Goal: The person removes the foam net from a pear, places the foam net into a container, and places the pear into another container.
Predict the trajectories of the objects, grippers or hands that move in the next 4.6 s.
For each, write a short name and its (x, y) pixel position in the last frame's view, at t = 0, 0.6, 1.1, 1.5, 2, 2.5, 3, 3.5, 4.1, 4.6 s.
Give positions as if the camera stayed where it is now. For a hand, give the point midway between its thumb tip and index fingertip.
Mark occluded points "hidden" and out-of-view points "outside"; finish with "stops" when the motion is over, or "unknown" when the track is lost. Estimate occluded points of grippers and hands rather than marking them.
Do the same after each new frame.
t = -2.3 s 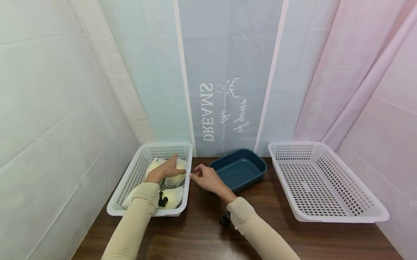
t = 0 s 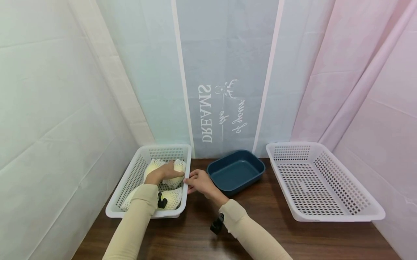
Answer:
yellow pear: (175, 173) (175, 172) (175, 169) (176, 166) (177, 162) (181, 157) (186, 154) (190, 153) (195, 153) (199, 153)
white foam net sleeve: (175, 174) (175, 173) (175, 170) (176, 167) (177, 163) (181, 158) (186, 154) (190, 154) (195, 154) (199, 155)
left hand: (180, 168) (179, 166) (179, 164) (180, 161) (181, 157) (184, 154) (189, 152) (194, 151) (200, 150) (204, 150)
right hand: (187, 181) (187, 181) (187, 181) (188, 180) (190, 176) (194, 169) (197, 163) (201, 159) (204, 157) (208, 157)

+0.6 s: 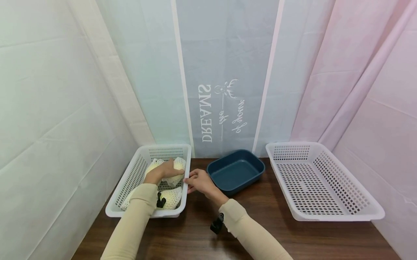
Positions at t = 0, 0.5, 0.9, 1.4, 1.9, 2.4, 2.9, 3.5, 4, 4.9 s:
yellow pear: (175, 172) (175, 169) (176, 166) (177, 162) (181, 157) (186, 153) (190, 153) (195, 152) (199, 153) (206, 154)
white foam net sleeve: (175, 173) (175, 169) (176, 166) (177, 163) (181, 157) (186, 154) (190, 154) (195, 154) (199, 155) (206, 155)
left hand: (179, 166) (179, 164) (180, 161) (181, 157) (184, 153) (189, 152) (194, 151) (199, 150) (203, 150) (213, 152)
right hand: (187, 181) (187, 180) (188, 179) (190, 176) (194, 169) (197, 162) (201, 159) (204, 156) (208, 157) (215, 156)

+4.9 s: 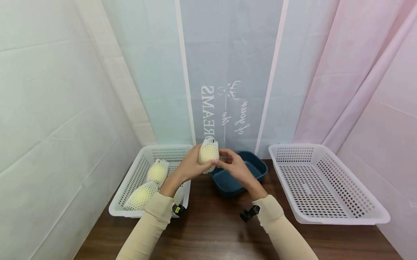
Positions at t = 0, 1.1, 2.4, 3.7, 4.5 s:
yellow pear: (208, 155) (219, 163) (227, 177) (228, 195) (227, 202)
white foam net sleeve: (208, 156) (219, 163) (227, 177) (228, 195) (227, 201)
left hand: (216, 153) (224, 161) (234, 177) (234, 195) (235, 202)
right hand: (217, 157) (229, 164) (239, 178) (238, 196) (237, 203)

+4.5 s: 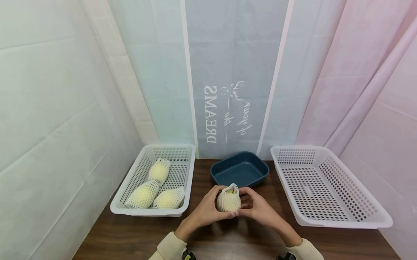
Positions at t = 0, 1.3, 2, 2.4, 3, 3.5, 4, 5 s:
yellow pear: (229, 202) (229, 207) (229, 208) (229, 208) stops
white foam net sleeve: (229, 201) (229, 206) (228, 207) (229, 208) (229, 209) (227, 208) (226, 209) (225, 212)
left hand: (236, 202) (234, 209) (235, 209) (235, 209) (235, 209) (235, 210) (235, 210) (231, 213)
right hand: (239, 204) (239, 210) (237, 203) (237, 196) (234, 202) (233, 208) (233, 212) (233, 212)

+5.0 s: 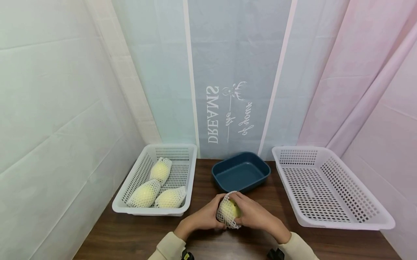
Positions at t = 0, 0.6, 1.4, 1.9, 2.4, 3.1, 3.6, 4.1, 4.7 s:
yellow pear: (229, 211) (230, 210) (233, 206) (234, 202) (235, 199) (238, 193) (240, 188) (243, 182) (249, 173)
white foam net sleeve: (226, 212) (226, 212) (228, 207) (228, 204) (228, 202) (228, 199) (228, 199) (231, 196) (233, 190)
left hand: (232, 213) (231, 212) (232, 209) (230, 206) (228, 206) (229, 203) (229, 202) (229, 199) (230, 196)
right hand: (234, 212) (235, 212) (236, 207) (236, 202) (235, 200) (238, 194) (239, 189) (242, 182) (250, 172)

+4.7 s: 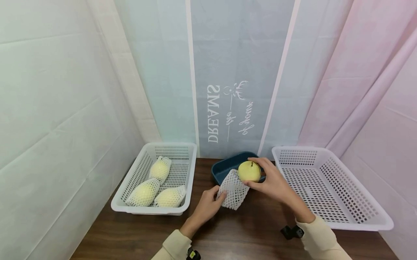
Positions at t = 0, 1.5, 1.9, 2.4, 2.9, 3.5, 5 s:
yellow pear: (250, 173) (272, 158) (277, 155) (283, 153) (289, 153) (291, 155) (289, 162)
white foam net sleeve: (233, 190) (237, 180) (240, 176) (242, 172) (243, 169) (246, 164) (247, 164)
left hand: (230, 196) (235, 187) (237, 184) (241, 179) (242, 175) (245, 171) (246, 170)
right hand: (250, 172) (274, 156) (280, 153) (286, 151) (294, 150) (296, 153) (295, 160)

